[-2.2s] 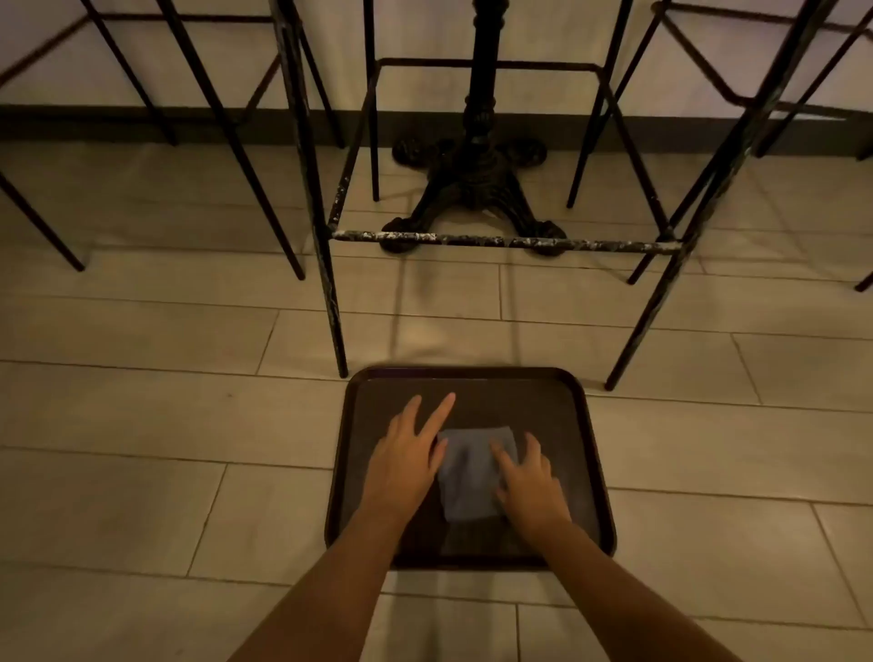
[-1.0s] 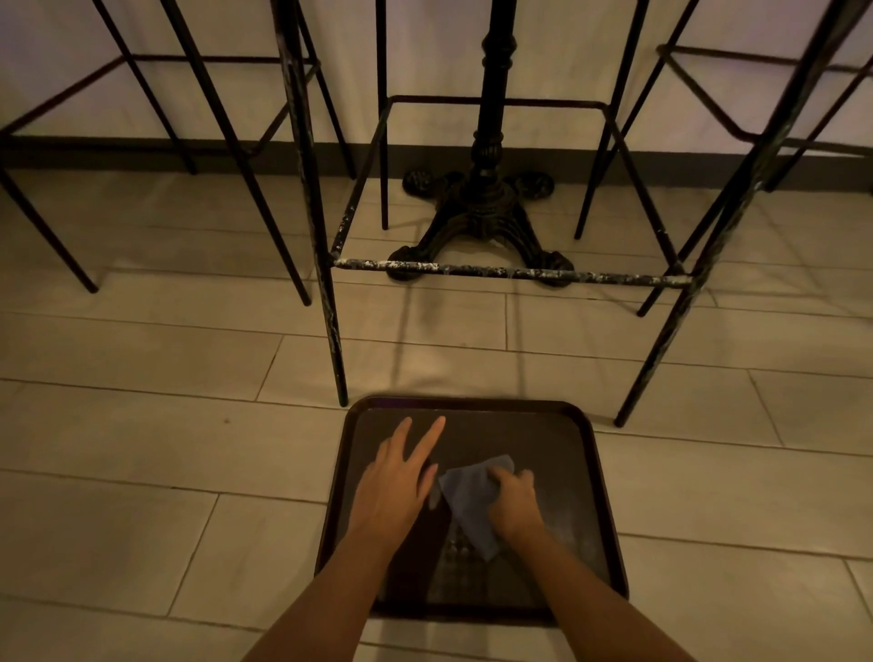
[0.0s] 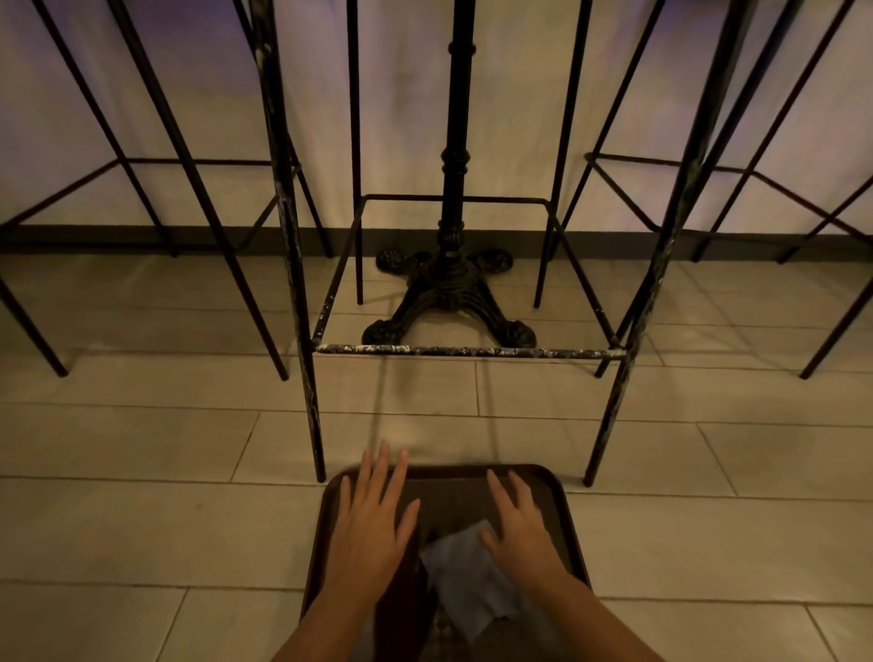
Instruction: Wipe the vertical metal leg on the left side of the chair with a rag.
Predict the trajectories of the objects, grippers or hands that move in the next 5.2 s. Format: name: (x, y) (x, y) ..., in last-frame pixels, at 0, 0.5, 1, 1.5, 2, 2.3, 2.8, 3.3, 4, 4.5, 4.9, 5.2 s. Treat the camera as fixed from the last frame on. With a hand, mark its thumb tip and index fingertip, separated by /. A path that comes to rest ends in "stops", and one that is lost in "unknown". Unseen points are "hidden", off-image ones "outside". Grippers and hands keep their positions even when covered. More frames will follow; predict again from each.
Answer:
blue-gray rag: (468, 576) (462, 572) (451, 571) (394, 450) (372, 450) (354, 441) (294, 332) (232, 67) outside outside outside (289, 19)
left hand: (413, 488)/(400, 449) (412, 491)/(382, 437) (377, 494)/(345, 444) (392, 444)/(358, 395) (350, 401)/(329, 354) (332, 391)/(318, 340) (279, 316)/(240, 267) (211, 77)/(139, 9) outside outside outside outside
right hand: (475, 522)/(488, 464) (467, 592)/(457, 556) (462, 574)/(457, 549) (418, 476)/(409, 448) (391, 412)/(392, 393) (380, 421)/(386, 400) (347, 314)/(330, 278) (293, 60)/(280, 13) outside outside outside (353, 6)/outside

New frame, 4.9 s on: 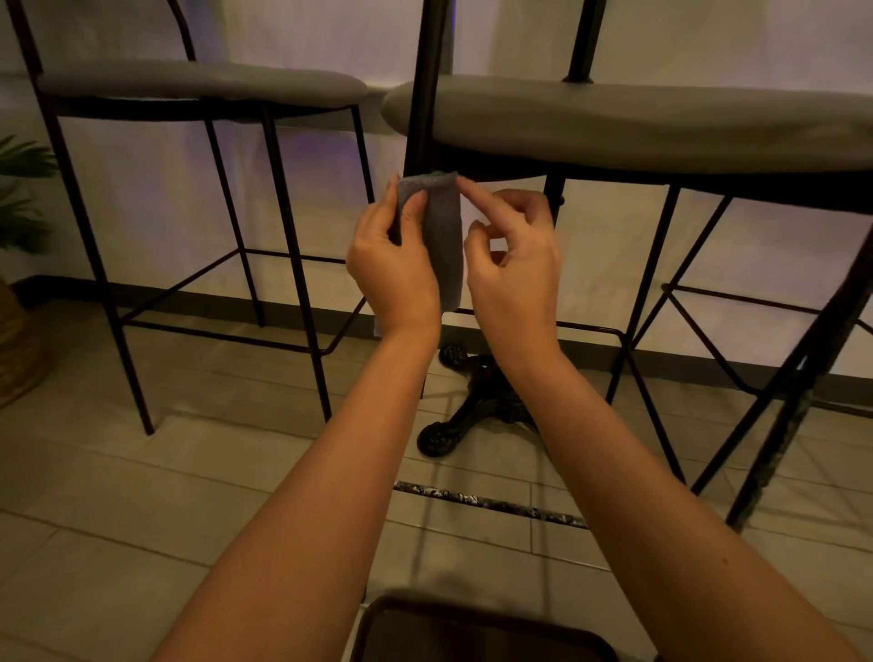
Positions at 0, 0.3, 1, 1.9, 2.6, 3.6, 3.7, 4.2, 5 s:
blue-gray rag: (435, 240) (433, 265) (434, 248) (429, 284) (422, 284) (423, 289) (422, 306) (421, 307) (419, 325)
left hand: (415, 195)/(401, 179) (411, 221)/(406, 209) (408, 201)/(410, 195) (407, 245)/(404, 245) (411, 253)/(396, 223) (407, 277)/(384, 233) (405, 299)/(382, 256) (402, 298)/(380, 254) (403, 315)/(384, 280)
right hand: (477, 221)/(468, 175) (485, 248)/(471, 206) (484, 276)/(466, 235) (474, 271)/(476, 211) (422, 206)/(420, 131) (422, 196)/(423, 132) (422, 205)/(421, 140) (419, 214)/(416, 145) (418, 211)/(415, 144)

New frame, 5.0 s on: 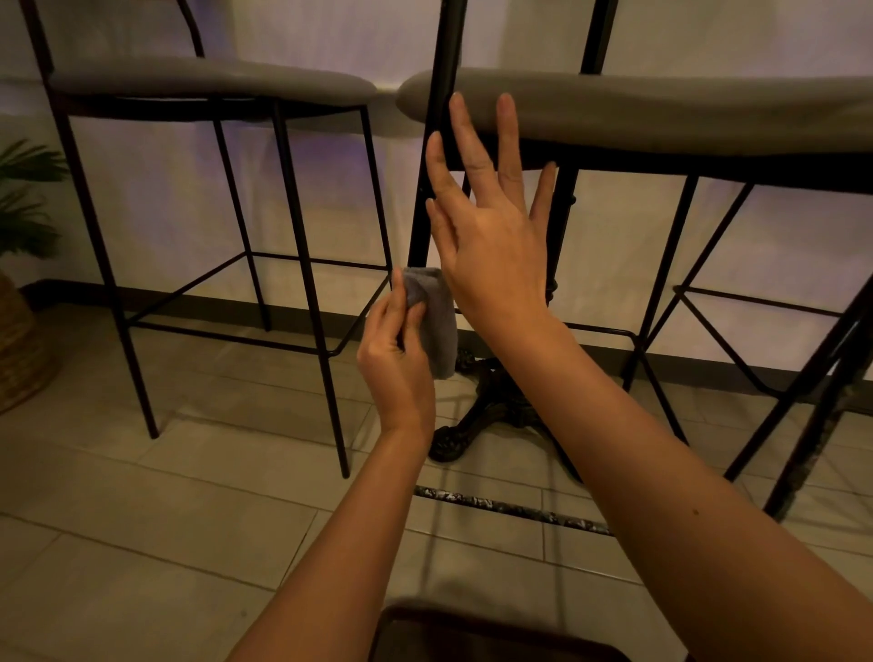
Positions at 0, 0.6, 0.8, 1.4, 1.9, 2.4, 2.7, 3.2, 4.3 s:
blue-gray rag: (434, 319) (432, 322) (434, 320) (432, 351) (433, 330) (425, 371) (430, 341) (427, 365) (419, 395)
left hand: (418, 309)/(398, 272) (415, 306)/(401, 275) (421, 312)/(392, 270) (414, 313)/(414, 307) (407, 280)/(413, 281) (400, 322)/(407, 324) (404, 285)/(410, 293) (406, 317)/(408, 317) (408, 372)/(406, 358)
right hand: (435, 198)/(433, 129) (432, 199)/(433, 131) (432, 196)/(433, 131) (426, 199)/(434, 131) (428, 197)/(433, 129) (427, 195)/(432, 129) (426, 195)/(431, 129) (415, 210)/(435, 130) (411, 254)/(436, 174)

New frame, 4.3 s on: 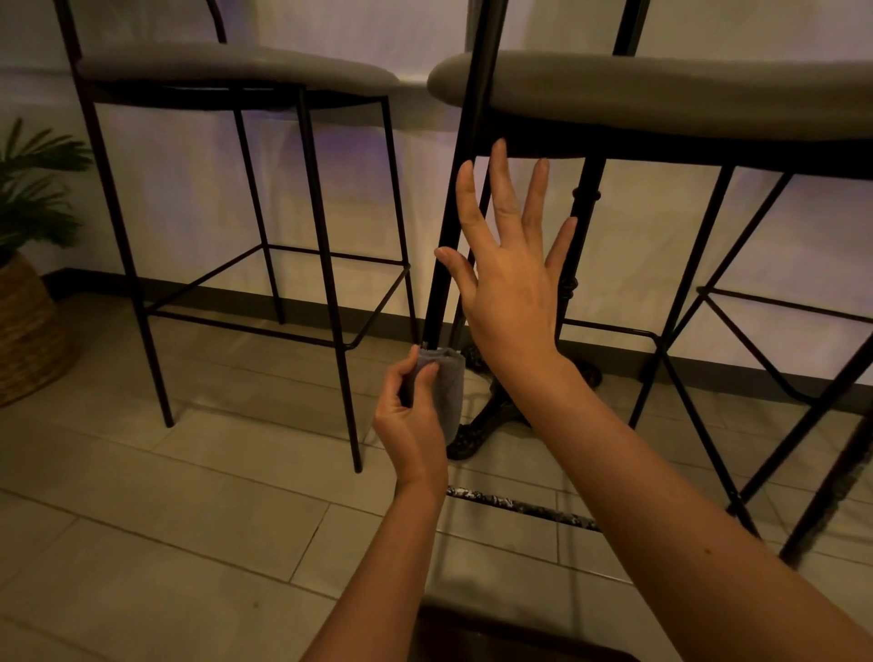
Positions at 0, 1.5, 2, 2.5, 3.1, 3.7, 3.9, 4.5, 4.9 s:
blue-gray rag: (443, 389) (436, 402) (448, 366) (438, 407) (435, 418) (434, 428) (432, 436) (437, 415) (432, 430)
left hand: (432, 365)/(431, 351) (412, 365)/(429, 363) (434, 339)/(424, 316) (427, 375)/(425, 357) (424, 396)/(412, 369) (421, 400)/(420, 377) (421, 404)/(418, 385) (417, 374)/(421, 362) (421, 395)/(422, 378)
right hand: (441, 243)/(471, 159) (445, 244)/(470, 163) (444, 243)/(469, 167) (431, 290)/(460, 216) (426, 324)/(460, 252) stops

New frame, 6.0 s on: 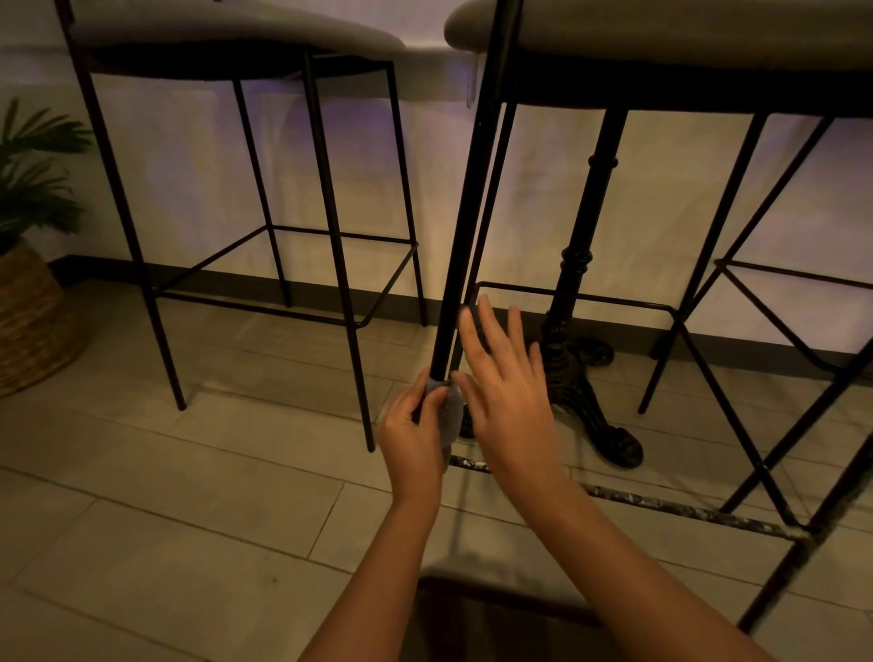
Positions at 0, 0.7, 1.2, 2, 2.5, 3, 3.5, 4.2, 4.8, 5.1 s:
blue-gray rag: (447, 412) (436, 412) (428, 395) (422, 397) (421, 413) (417, 423) (417, 426) (417, 439) (417, 439) (427, 426)
left hand: (442, 390)/(436, 367) (442, 380)/(439, 367) (445, 326)/(450, 259) (446, 325)/(445, 263) (443, 332)/(440, 270) (447, 337)/(439, 277) (444, 350)/(436, 290) (442, 351)/(432, 295) (408, 476)/(399, 434) (431, 454)/(411, 421)
right hand: (456, 368)/(470, 306) (423, 433)/(427, 407) (430, 393)/(455, 354) (437, 379)/(462, 340) (434, 397)/(449, 363) (422, 420)/(442, 388) (429, 410)/(441, 385) (427, 438)/(442, 406) (430, 441)/(433, 424) (450, 432)/(436, 402)

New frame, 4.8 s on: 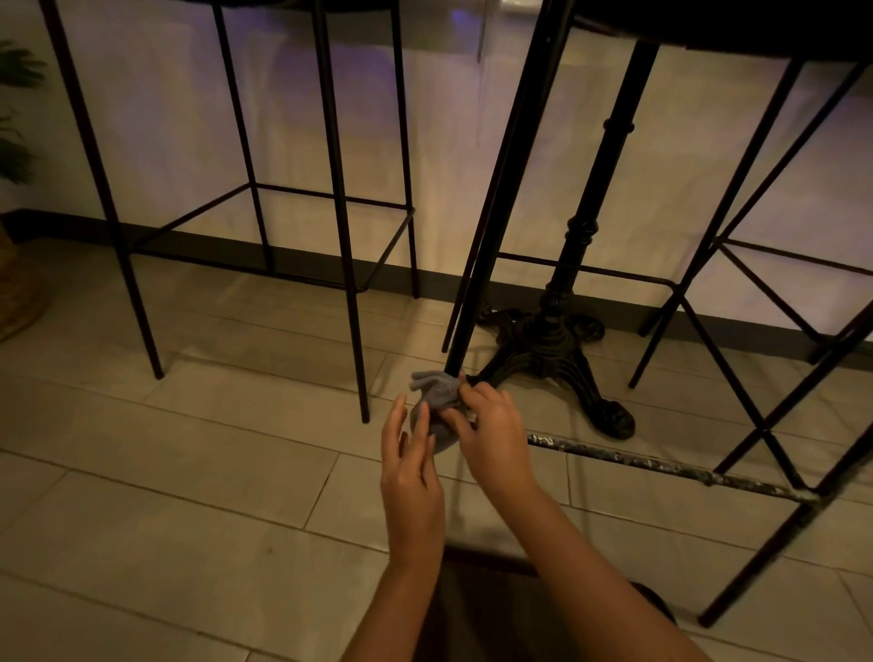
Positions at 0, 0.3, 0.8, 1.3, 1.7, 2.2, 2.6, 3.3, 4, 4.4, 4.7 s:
blue-gray rag: (435, 404) (446, 390) (461, 371) (441, 450) (437, 422) (443, 426) (447, 415) (445, 427) (446, 427) (439, 455) (454, 419)
left hand: (426, 441)/(418, 398) (451, 419)/(429, 384) (453, 389)/(436, 355) (430, 458)/(425, 438) (442, 434)/(423, 413) (433, 425)/(431, 413) (434, 409)/(440, 403) (434, 421)/(438, 416) (434, 414)/(438, 415) (424, 444)/(430, 448) (437, 401)/(439, 402)
right hand: (448, 406)/(449, 389) (471, 396)/(455, 365) (462, 309)/(469, 294) (459, 308)/(467, 297) (461, 308)/(468, 301) (460, 309)/(466, 296) (461, 308)/(470, 295) (462, 309)/(474, 293) (461, 310)/(469, 308) (460, 310)/(470, 301) (461, 311)/(468, 301)

